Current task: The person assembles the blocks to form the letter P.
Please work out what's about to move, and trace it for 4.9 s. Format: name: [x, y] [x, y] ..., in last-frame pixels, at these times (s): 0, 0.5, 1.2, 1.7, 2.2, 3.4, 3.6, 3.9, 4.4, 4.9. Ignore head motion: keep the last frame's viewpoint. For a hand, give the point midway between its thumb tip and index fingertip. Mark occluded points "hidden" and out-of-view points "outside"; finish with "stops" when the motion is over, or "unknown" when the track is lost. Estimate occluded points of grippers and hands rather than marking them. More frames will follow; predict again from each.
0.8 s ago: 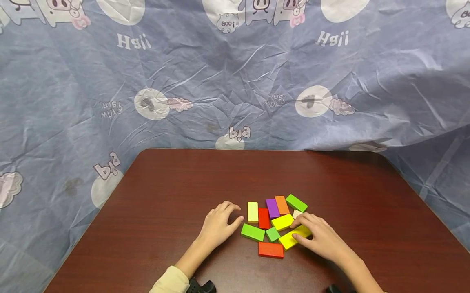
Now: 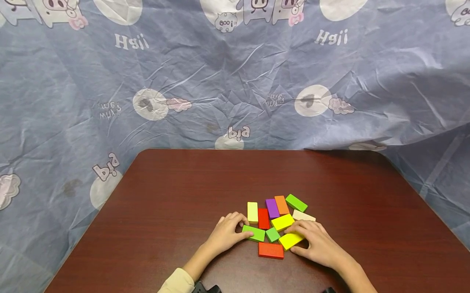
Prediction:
long yellow block: [295, 238] [298, 237] [274, 237] [245, 255] stops
green rectangular block: [253, 234] [245, 232] [242, 228] [240, 222] stops
pale yellow block: [253, 212] [253, 212] [253, 212] [253, 212] [253, 212] [253, 212] [253, 212] [252, 212] [246, 202] [241, 202]
left hand: [256, 231] [251, 221] [251, 223] [247, 217] [248, 218] [250, 220] [250, 220] [250, 231] [253, 247] [254, 247]
right hand: [293, 242] [296, 239] [276, 240] [245, 258] [245, 250] [246, 247] [247, 244] [257, 220] [253, 206] [247, 208]

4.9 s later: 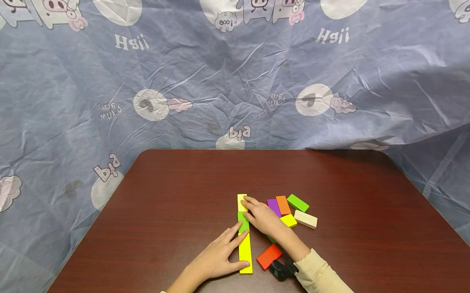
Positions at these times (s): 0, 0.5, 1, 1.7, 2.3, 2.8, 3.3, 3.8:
dark red block: hidden hidden [265, 209] [259, 185] [248, 187] stops
purple block: [274, 206] [274, 206] [274, 206] [274, 206] [274, 206] [271, 193] [264, 187] [262, 174]
right hand: [248, 209] [259, 206] [270, 206] [263, 188] [255, 188] [272, 186] [272, 191] [268, 180]

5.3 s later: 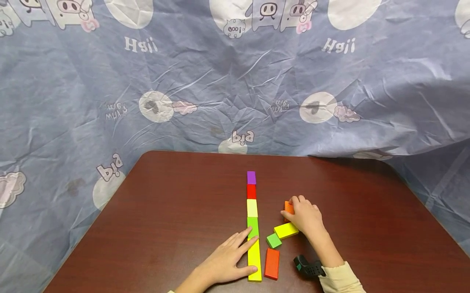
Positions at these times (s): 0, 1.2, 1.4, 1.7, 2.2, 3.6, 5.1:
orange block: [289, 208] [271, 181] [267, 177] [264, 175] stops
green rectangular block: [306, 208] [306, 208] [306, 208] [306, 208] hidden [287, 188] [280, 182]
right hand: [292, 208] [276, 185] [273, 182] [269, 181] [278, 183] [293, 192] [308, 225]

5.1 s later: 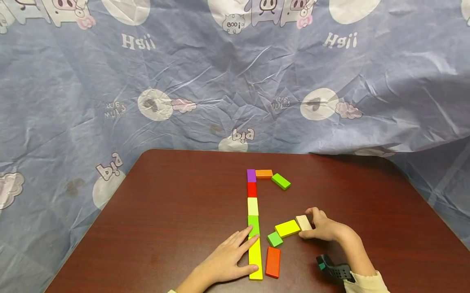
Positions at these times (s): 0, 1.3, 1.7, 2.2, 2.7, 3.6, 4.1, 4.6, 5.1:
cream wooden block: [304, 225] [290, 198] [290, 196] stops
short yellow block: [287, 229] [287, 229] [287, 229] [287, 229] [288, 221] [290, 212] stops
small green cube: [275, 239] [275, 239] [275, 239] [275, 239] [275, 239] [275, 239] [275, 239] [274, 240] [269, 220]
right hand: [309, 223] [296, 201] [295, 199] [300, 210] [296, 220] [295, 213] [297, 211] [276, 237] [272, 223]

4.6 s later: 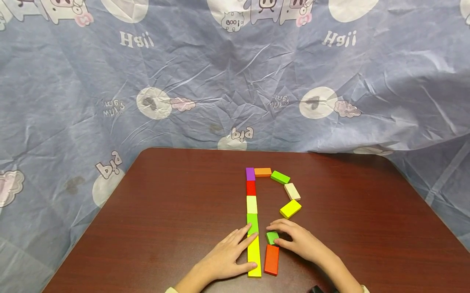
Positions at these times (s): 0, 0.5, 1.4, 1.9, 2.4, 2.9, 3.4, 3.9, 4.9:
small green cube: [272, 238] [268, 219] [262, 215] stops
orange-red block: [272, 260] [272, 260] [272, 260] [272, 259] [279, 231] [278, 220] [278, 220] [278, 220] hidden
right hand: [275, 235] [271, 222] [271, 223] [273, 263] [283, 232] [287, 221] [300, 219] [295, 221] unknown

